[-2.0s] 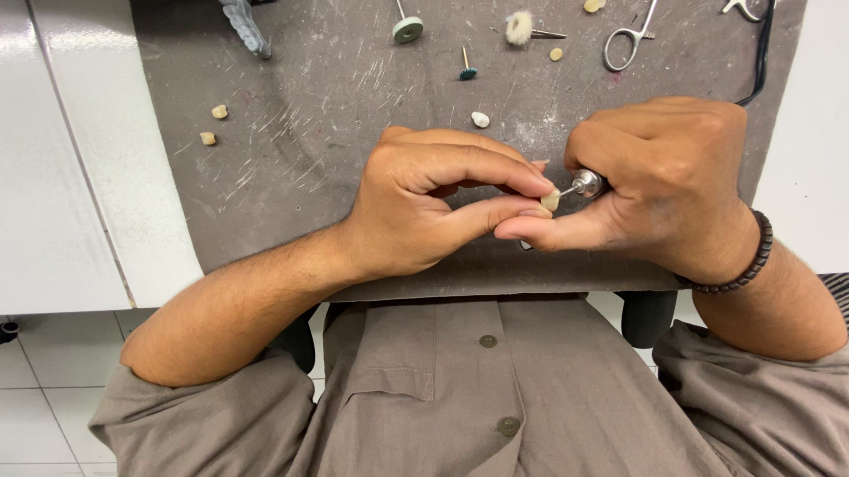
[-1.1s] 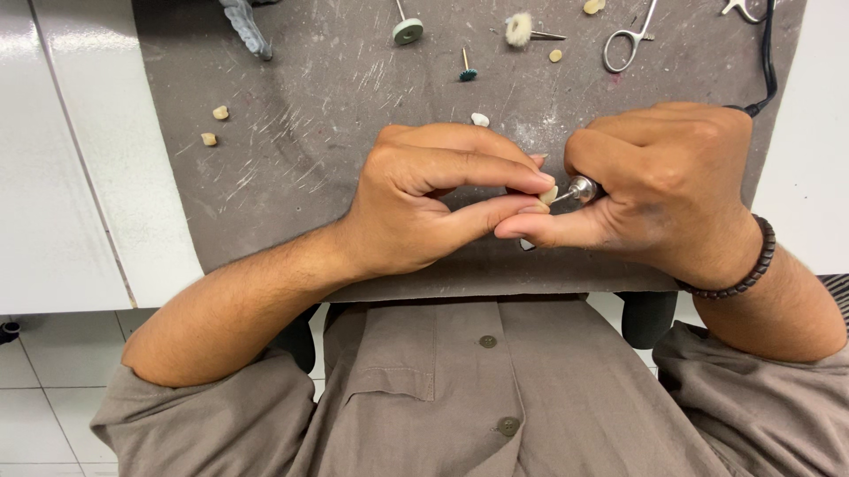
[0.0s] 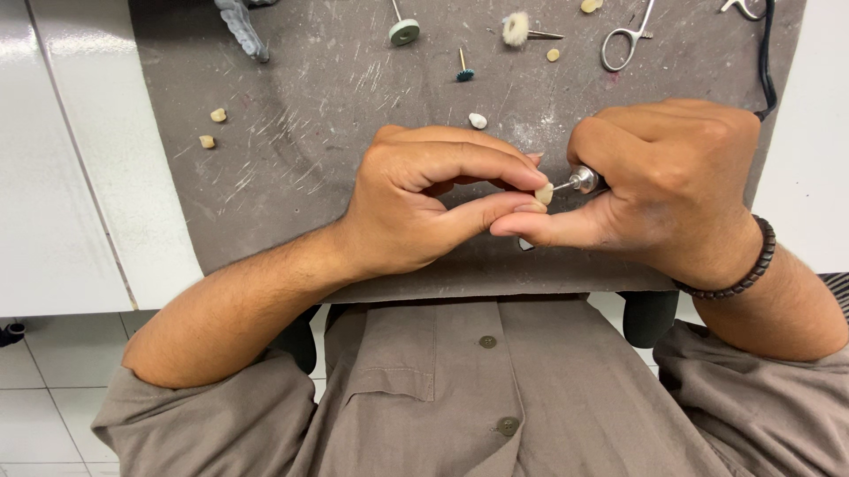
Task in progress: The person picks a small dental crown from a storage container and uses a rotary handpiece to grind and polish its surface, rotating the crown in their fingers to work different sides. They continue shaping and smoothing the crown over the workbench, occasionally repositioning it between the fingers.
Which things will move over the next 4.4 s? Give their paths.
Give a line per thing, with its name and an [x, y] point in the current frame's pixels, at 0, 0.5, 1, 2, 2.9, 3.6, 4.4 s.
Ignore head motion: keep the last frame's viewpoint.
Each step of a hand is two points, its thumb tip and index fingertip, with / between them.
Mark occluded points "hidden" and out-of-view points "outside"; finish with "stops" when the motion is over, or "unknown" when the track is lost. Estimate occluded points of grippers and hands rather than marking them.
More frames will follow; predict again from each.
small ivory dental crown: [544, 193] [545, 194] [538, 189] [514, 186] stops
black corded rotary handpiece: [655, 152] [655, 150] [644, 151] [631, 157] [636, 155] stops
left hand: [520, 200]/[530, 179] [520, 200]/[527, 184] [513, 197]/[526, 173] [494, 193]/[504, 173] stops
right hand: [506, 231]/[617, 181] [501, 226]/[604, 179] [502, 224]/[598, 179] [481, 230]/[589, 193] [478, 225]/[592, 190] [487, 221]/[592, 174] [484, 222]/[591, 178]

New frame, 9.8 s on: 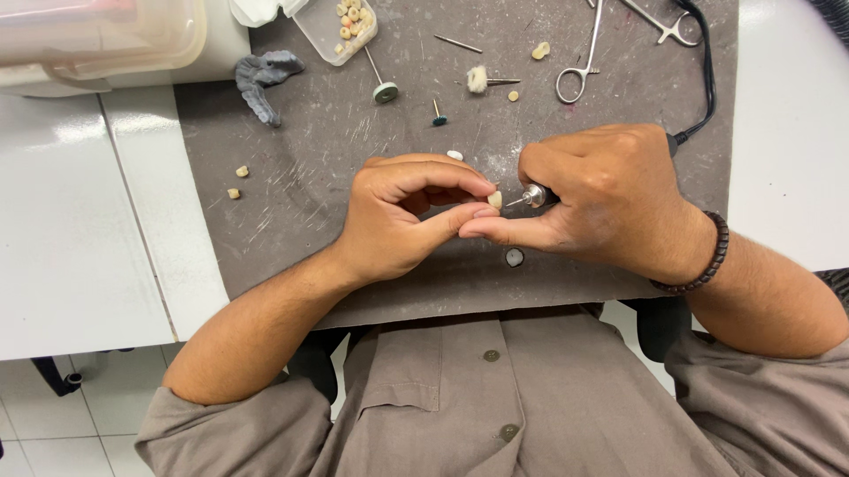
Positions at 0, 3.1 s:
small ivory dental crown: [495, 200] [443, 110]
black corded rotary handpiece: [597, 171] outside
left hand: [479, 210]/[486, 188] [440, 123]/[438, 103]
right hand: [478, 235]/[560, 196] outside

